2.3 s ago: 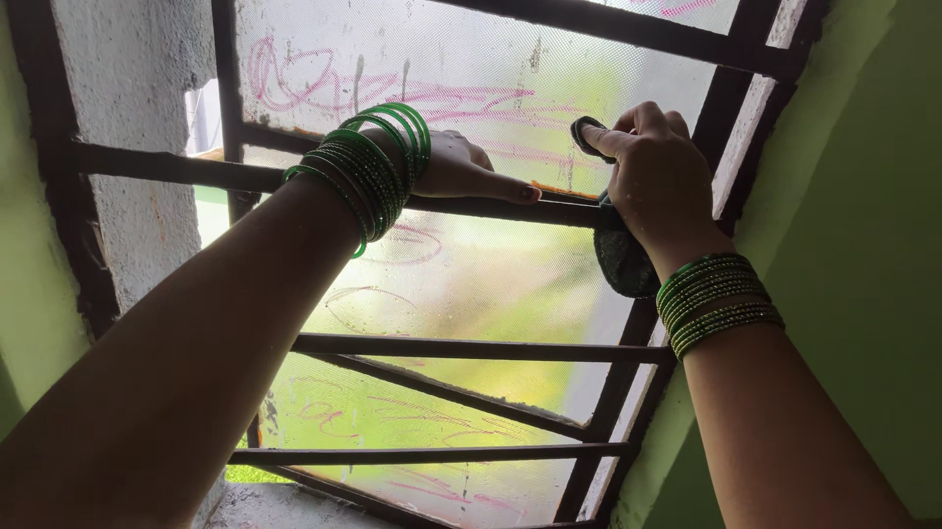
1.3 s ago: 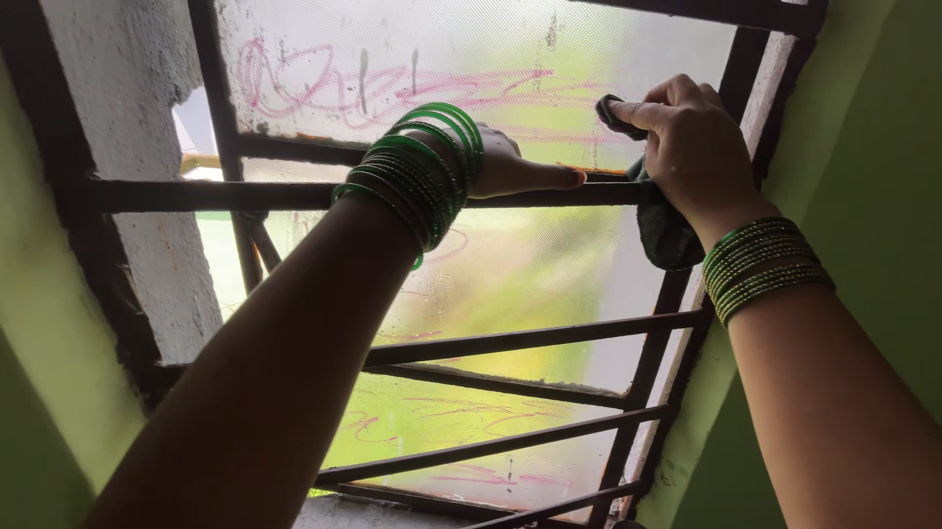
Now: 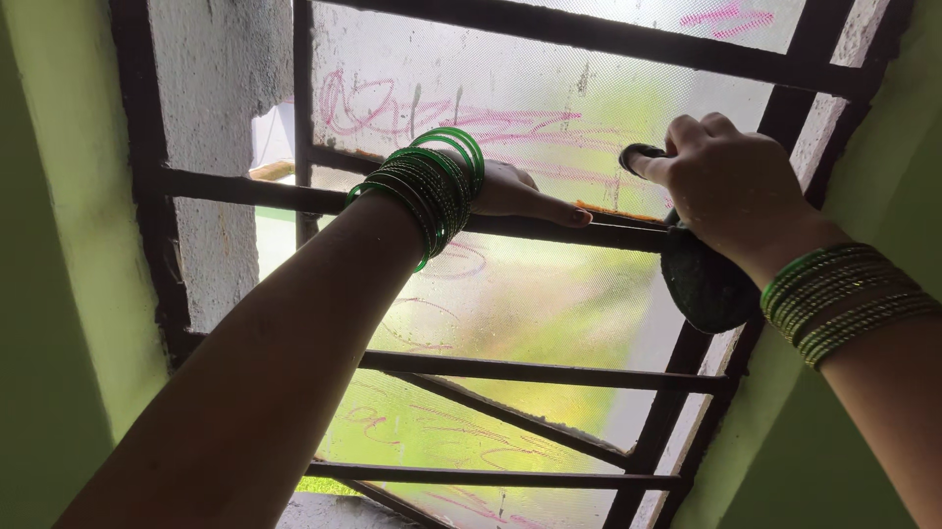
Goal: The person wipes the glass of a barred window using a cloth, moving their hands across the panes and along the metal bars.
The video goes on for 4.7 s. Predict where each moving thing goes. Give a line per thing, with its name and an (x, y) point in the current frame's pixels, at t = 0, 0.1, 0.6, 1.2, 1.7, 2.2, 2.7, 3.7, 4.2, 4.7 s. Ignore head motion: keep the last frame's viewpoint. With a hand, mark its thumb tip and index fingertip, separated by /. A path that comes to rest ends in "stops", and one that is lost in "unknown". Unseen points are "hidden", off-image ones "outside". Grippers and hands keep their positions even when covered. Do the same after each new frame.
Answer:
dark cleaning cloth: (705, 284) (718, 288) (685, 260) (719, 287) (729, 290) (716, 271) (759, 282) (728, 264) (749, 293) (699, 245)
left hand: (583, 230)/(526, 208) (585, 230)/(528, 209) (581, 234)/(524, 210) (581, 237)/(523, 211) (583, 236)/(523, 208) (585, 233)/(538, 185) (599, 215)/(536, 230) (598, 191)/(538, 227) stops
right hand: (667, 172)/(638, 159) (683, 180)/(648, 169) (646, 147)/(628, 130) (680, 168)/(646, 150) (700, 183)/(668, 164) (693, 154)/(663, 134) (707, 188)/(672, 174) (661, 157)/(642, 138) (711, 187)/(680, 174) (661, 138)/(636, 117)

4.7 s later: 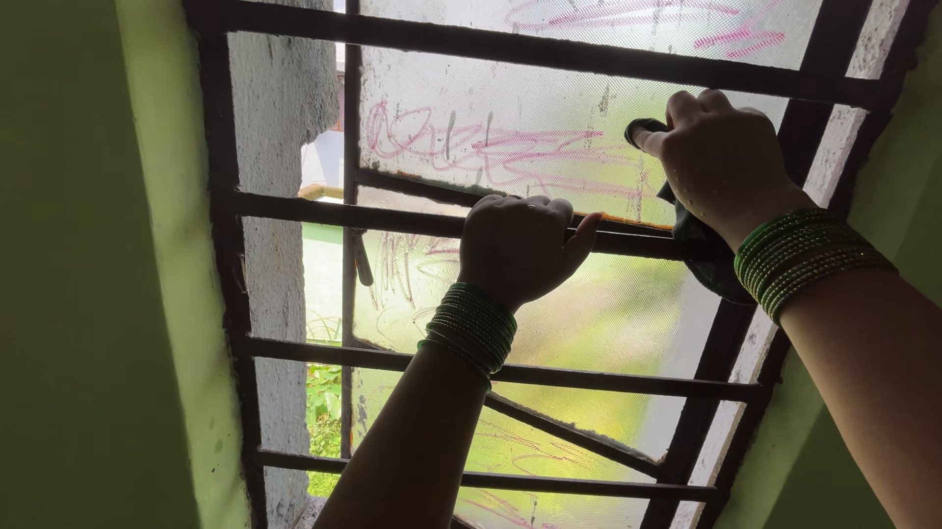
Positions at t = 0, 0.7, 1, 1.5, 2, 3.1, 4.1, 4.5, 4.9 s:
dark cleaning cloth: (708, 259) (743, 293) (683, 237) (714, 261) (667, 237) (694, 246) (840, 260) (778, 296) (762, 303)
left hand: (603, 219)/(553, 244) (600, 219)/(555, 243) (599, 220)/(554, 237) (598, 220)/(555, 241) (599, 219)/(555, 239) (599, 216)/(556, 232) stops
right hand: (670, 156)/(646, 136) (691, 189)/(660, 183) (637, 147)/(622, 132) (686, 194)/(661, 182) (631, 169)/(612, 155) (664, 177)/(641, 164) (916, 163)/(876, 165) (808, 202)/(786, 194) (726, 193)/(695, 188)

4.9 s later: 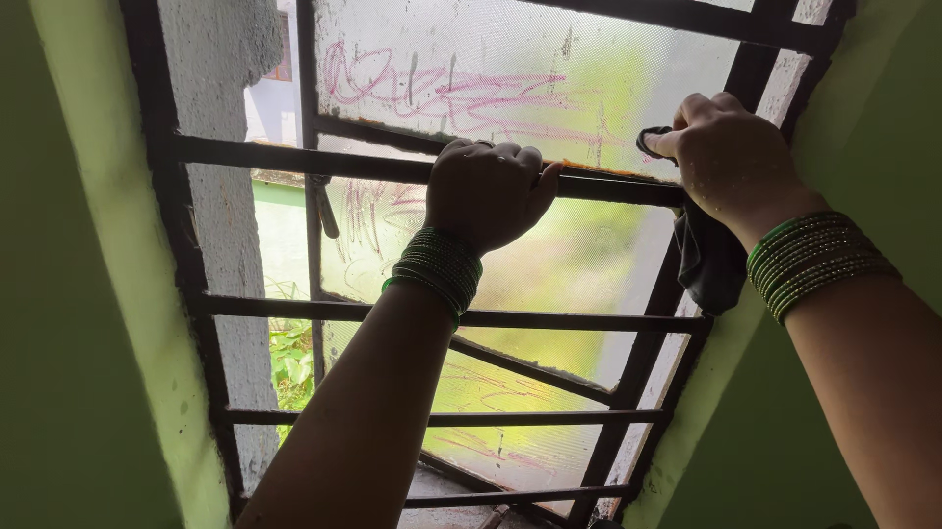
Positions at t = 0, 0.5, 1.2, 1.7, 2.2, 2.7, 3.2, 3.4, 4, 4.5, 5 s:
dark cleaning cloth: (708, 253) (721, 258) (717, 251) (722, 255) (711, 259) (691, 263) (648, 308) (619, 299) (552, 318) (543, 310) (587, 205)
left hand: (560, 166)/(519, 180) (556, 168)/(516, 186) (554, 167)/(516, 183) (550, 163)/(513, 183) (552, 163)/(513, 183) (553, 163)/(514, 183) (547, 166)/(516, 182) (541, 172)/(530, 169) (589, 276)/(568, 218) (551, 198)/(549, 190) (615, 141)/(610, 131)
right hand: (680, 145)/(652, 140) (696, 173)/(651, 164) (701, 158)/(647, 150) (715, 173)/(675, 163) (686, 162)/(639, 155) (691, 175)/(667, 158) (687, 234)/(656, 203) (643, 264)/(625, 219) (579, 255)/(560, 230) (576, 264)/(569, 251) (568, 276)/(567, 283)

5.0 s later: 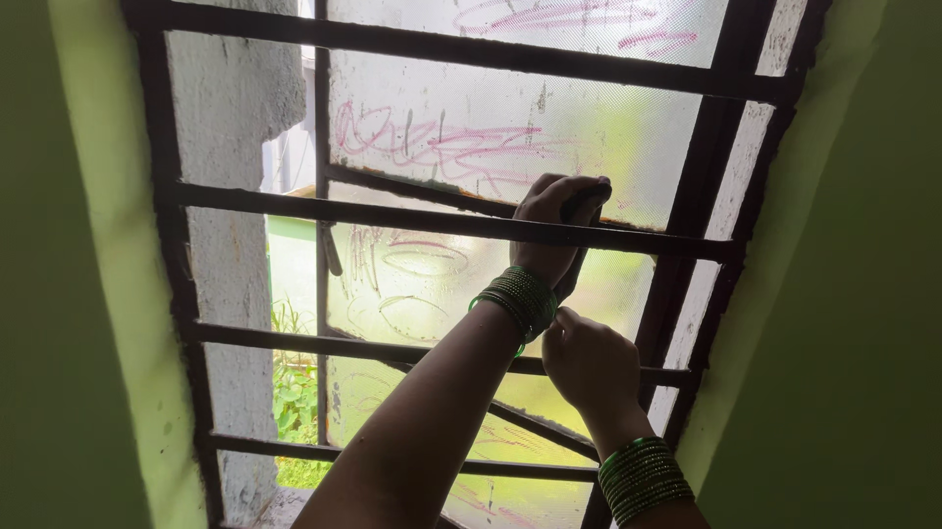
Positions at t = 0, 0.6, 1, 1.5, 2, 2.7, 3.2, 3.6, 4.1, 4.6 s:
dark cleaning cloth: (574, 253) (561, 275) (573, 269) (551, 264) (543, 261) (543, 261) (533, 261) (564, 267) (560, 267) (536, 265)
left hand: (602, 196)/(599, 186) (611, 217)/(628, 200) (625, 204)/(637, 192) (602, 211)/(627, 190) (596, 214)/(620, 192) (604, 208)/(630, 185) (591, 210)/(618, 188) (615, 206)/(639, 182) (615, 207)/(639, 183) (585, 209)/(612, 189)

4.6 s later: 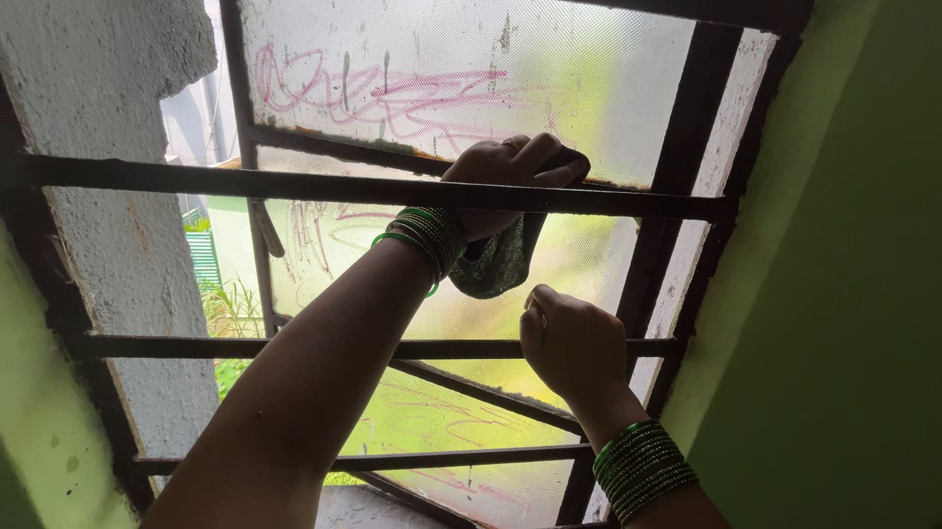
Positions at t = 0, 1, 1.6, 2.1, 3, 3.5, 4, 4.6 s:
dark cleaning cloth: (502, 251) (514, 251) (495, 247) (522, 250) (512, 255) (543, 250) (508, 248) (523, 258)
left hand: (553, 184)/(584, 160) (575, 185)/(606, 158) (553, 182)/(589, 158) (578, 177)/(605, 150) (563, 184)/(587, 160) (596, 176)/(620, 143) (555, 179)/(582, 149) (570, 182)/(600, 155)

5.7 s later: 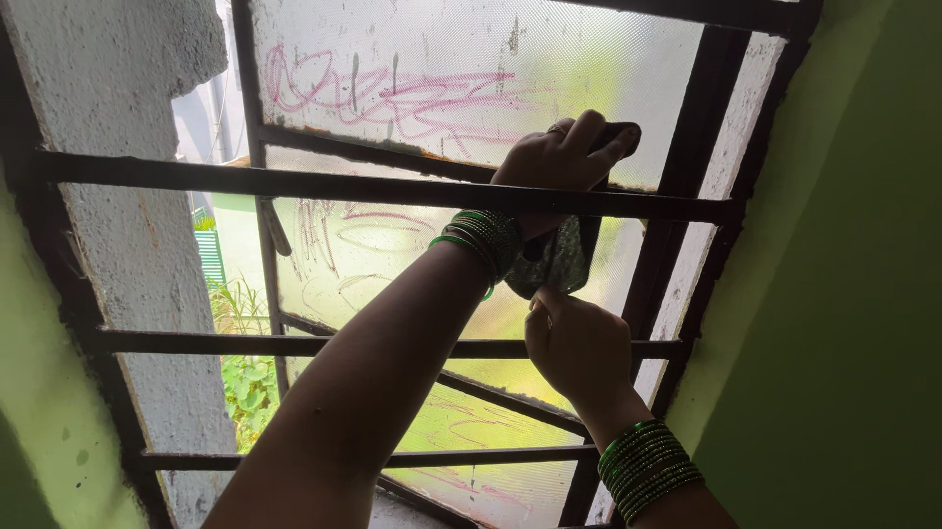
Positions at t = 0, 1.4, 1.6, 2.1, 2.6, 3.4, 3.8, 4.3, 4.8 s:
dark cleaning cloth: (559, 250) (563, 249) (549, 255) (551, 251) (563, 246) (512, 251) (451, 254) (404, 295) (432, 359)
left hand: (603, 165)/(624, 137) (608, 154)/(633, 127) (604, 178)/(637, 148) (612, 179)/(648, 146) (626, 167)/(662, 128) (558, 186)/(595, 168) (492, 181)/(502, 159) (438, 210)/(428, 209) (432, 269)/(424, 263)

